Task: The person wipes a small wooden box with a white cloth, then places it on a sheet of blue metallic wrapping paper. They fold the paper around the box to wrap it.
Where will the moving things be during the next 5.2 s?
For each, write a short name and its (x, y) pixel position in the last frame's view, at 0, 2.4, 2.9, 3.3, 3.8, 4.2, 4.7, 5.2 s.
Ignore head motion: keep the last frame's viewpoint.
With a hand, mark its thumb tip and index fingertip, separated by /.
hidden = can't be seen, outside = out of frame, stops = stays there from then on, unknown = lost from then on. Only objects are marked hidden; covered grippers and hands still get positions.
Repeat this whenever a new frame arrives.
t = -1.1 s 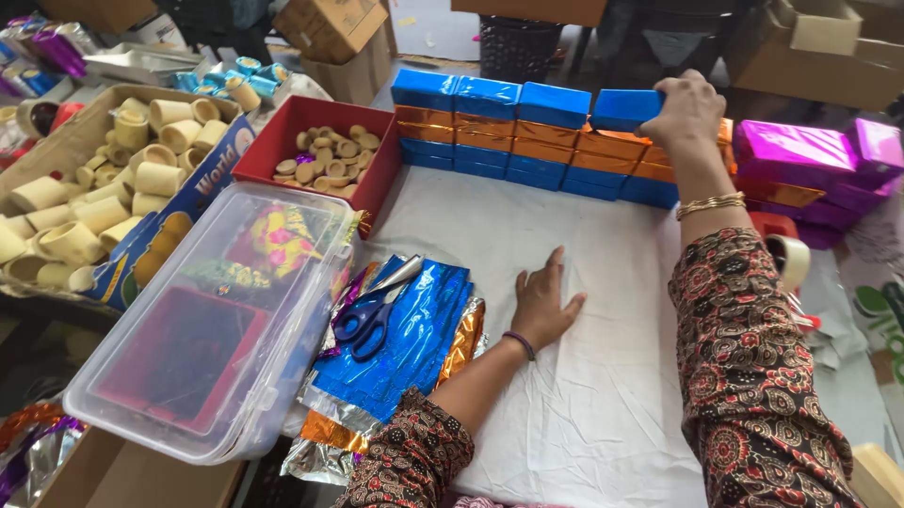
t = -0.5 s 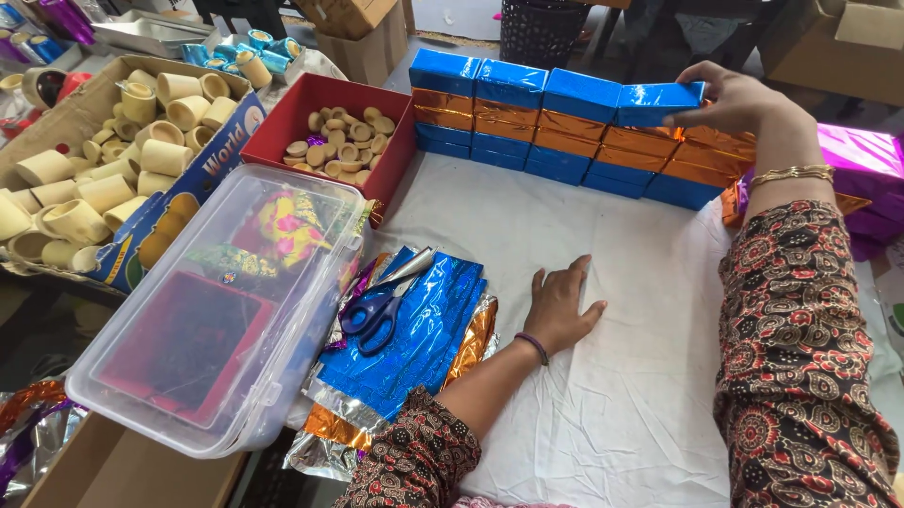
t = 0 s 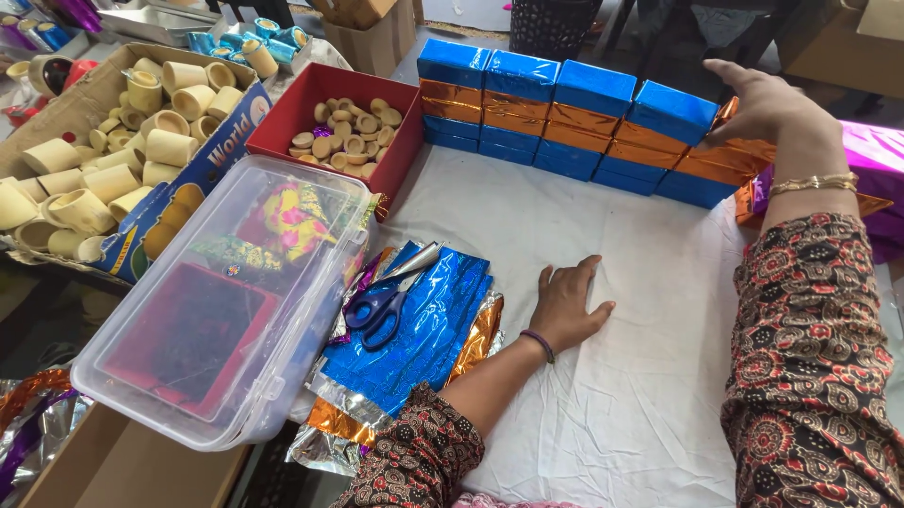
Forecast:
small wooden box with swivel lid: hidden (814, 445) (740, 397) (618, 306) (607, 291) (596, 287) (585, 278) (595, 292)
white cloth: hidden (883, 378) (883, 378) (883, 378) (880, 390) (618, 311) (597, 320) (606, 297)
left hand: (610, 307)/(594, 254) (604, 301)/(599, 271) (643, 331)/(640, 290) (632, 292)/(630, 291) (624, 277)/(614, 268) (587, 256)/(607, 257) (561, 241)/(589, 243) (582, 262)/(606, 252)
right hand: (706, 145)/(702, 61) outside (727, 420)/(764, 370) outside (888, 388)/(893, 376) (615, 317)/(615, 301) (605, 330)/(591, 300) (606, 308)/(594, 275)

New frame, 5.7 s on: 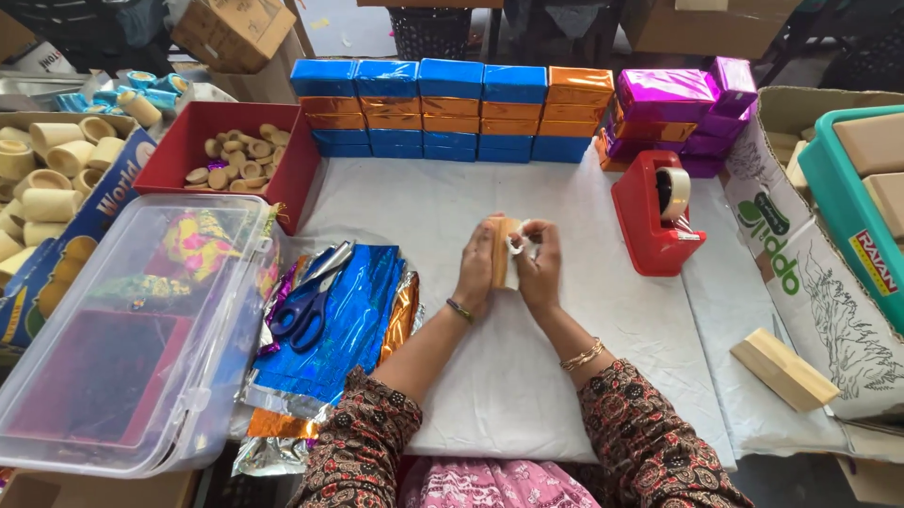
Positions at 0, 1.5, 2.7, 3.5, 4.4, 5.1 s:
small wooden box with swivel lid: (504, 253) (483, 242) (478, 246) (508, 256) (495, 246) (526, 274)
white cloth: (521, 246) (493, 247) (495, 259) (530, 244) (518, 248) (551, 250)
left hand: (485, 225)/(503, 216) (466, 226)/(473, 206) (465, 225)/(467, 214) (518, 246)/(515, 224) (487, 228)/(500, 228) (525, 247)/(527, 232)
right hand: (513, 235)/(525, 234) (499, 242)/(509, 218) (492, 254)/(489, 237) (540, 236)/(537, 216) (512, 248)/(521, 211) (549, 240)/(546, 202)

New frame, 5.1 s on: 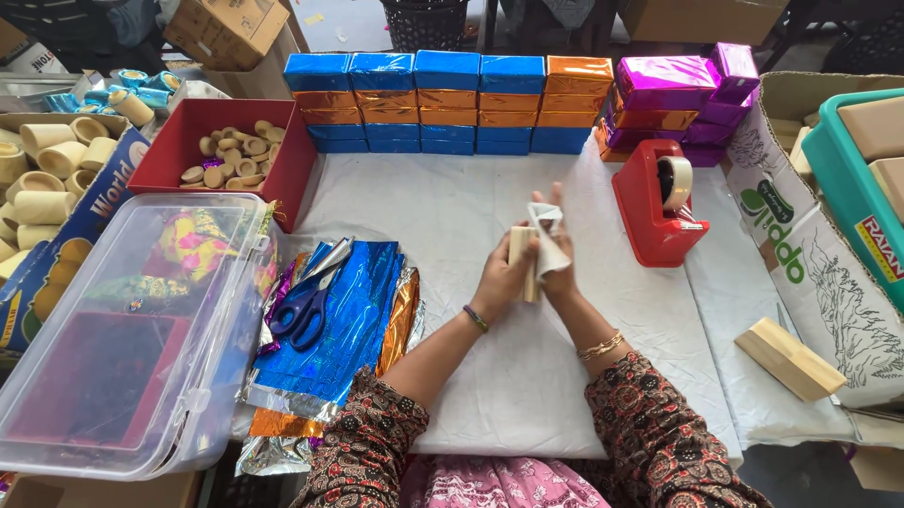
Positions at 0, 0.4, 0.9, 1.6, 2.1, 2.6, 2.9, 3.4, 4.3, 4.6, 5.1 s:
small wooden box with swivel lid: (524, 262) (490, 252) (491, 248) (499, 248) (498, 249) (508, 264) (457, 231) (462, 230) (457, 227) (503, 253) (504, 250)
white cloth: (548, 237) (492, 252) (494, 251) (524, 221) (526, 223) (525, 223) (485, 243) (497, 243) (480, 243) (517, 220) (514, 223)
left hand: (523, 236)/(525, 220) (476, 219)/(493, 213) (471, 218)/(493, 207) (503, 228)/(504, 228) (511, 234)/(498, 231) (506, 243)/(496, 228) (453, 211)/(449, 205) (457, 209)/(453, 199) (438, 207)/(441, 198) (500, 230)/(494, 213) (501, 226)/(492, 209)
right hand: (546, 227)/(543, 189) (491, 250)/(494, 209) (497, 255)/(495, 213) (528, 221)/(531, 189) (527, 225)/(517, 228) (521, 222)/(507, 215) (477, 255)/(466, 241) (497, 254)/(491, 241) (485, 249)/(480, 229) (531, 223)/(507, 221) (518, 230)/(507, 207)

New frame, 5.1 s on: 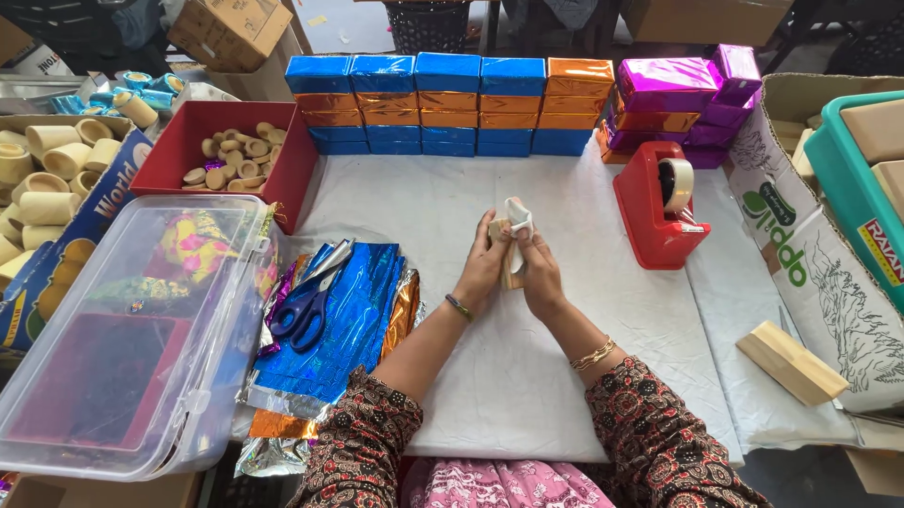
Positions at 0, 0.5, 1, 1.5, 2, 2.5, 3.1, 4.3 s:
small wooden box with swivel lid: (507, 251) (496, 257) (497, 260) (502, 260) (498, 254) (499, 252) (477, 242) (460, 235)
white cloth: (517, 224) (505, 233) (505, 229) (513, 226) (518, 218) (514, 225) (495, 233) (478, 242)
left hand: (504, 228)/(496, 210) (485, 232)/(505, 229) (485, 228)/(503, 221) (494, 228)/(504, 226) (510, 233)/(502, 223) (490, 229)/(483, 215) (481, 225)/(466, 212) (442, 209)/(439, 199)
right hand: (521, 231)/(510, 208) (503, 241)/(508, 209) (506, 240)/(512, 206) (514, 239)/(525, 203) (519, 237)/(527, 210) (518, 240)/(508, 222) (500, 252)/(494, 225) (484, 257)/(486, 219)

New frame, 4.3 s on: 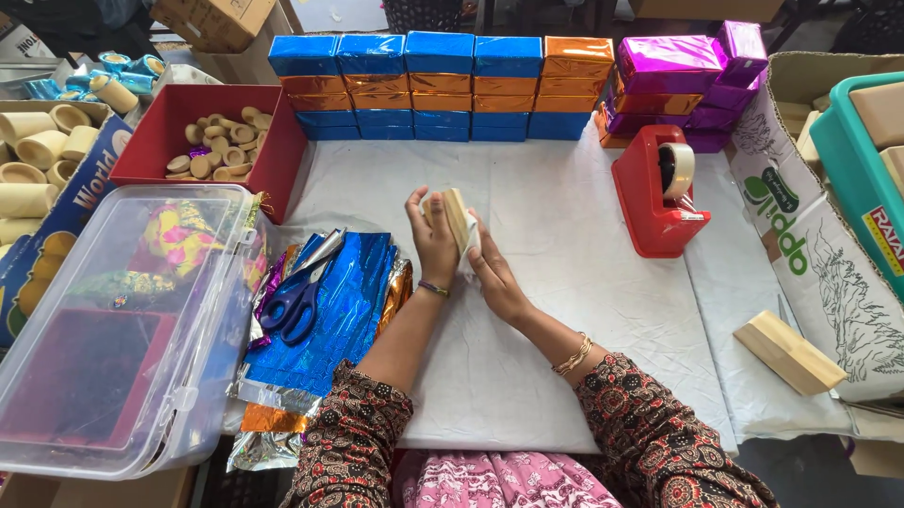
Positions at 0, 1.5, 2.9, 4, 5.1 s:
small wooden box with swivel lid: (451, 226) (487, 242) (477, 227) (498, 223) (496, 214)
white cloth: (469, 233) (497, 226) (484, 228) hidden (495, 278)
left hand: (432, 200)/(429, 189) (483, 219)/(487, 207) (461, 207)/(476, 210) (501, 223)/(493, 207) (500, 220)/(484, 198)
right hand: (475, 247)/(477, 209) (503, 231)/(504, 197) (492, 240)/(489, 229) (501, 238)/(501, 229) (486, 258)/(479, 252)

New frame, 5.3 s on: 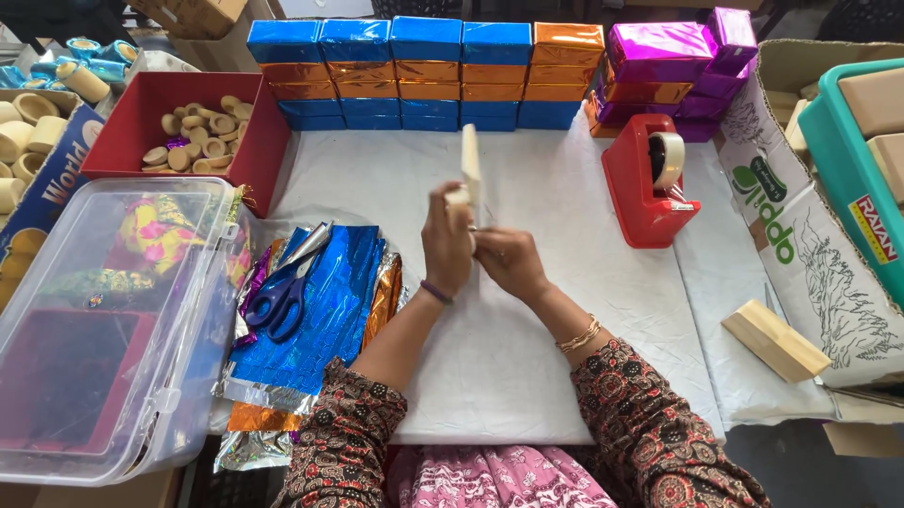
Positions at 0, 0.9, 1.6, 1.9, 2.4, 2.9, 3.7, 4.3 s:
small wooden box with swivel lid: (465, 205) (474, 214) (446, 218) (472, 219) (497, 213) (496, 217) (481, 223) (455, 206)
white cloth: (475, 243) (487, 273) (472, 233) (480, 233) (502, 263) (502, 268) (488, 250) (477, 235)
left hand: (463, 202)/(459, 184) (494, 217)/(469, 191) (434, 190)/(436, 188) (472, 204)/(474, 207) (509, 230)/(487, 200) (506, 224)/(486, 202) (487, 210)/(485, 209) (434, 191)/(439, 186)
right hand: (478, 248)/(472, 238) (473, 244)/(468, 244) (474, 245)/(471, 233) (488, 234)/(479, 220) (496, 229)/(487, 229) (494, 231)/(485, 231) (491, 232)/(485, 222) (477, 243)/(471, 225)

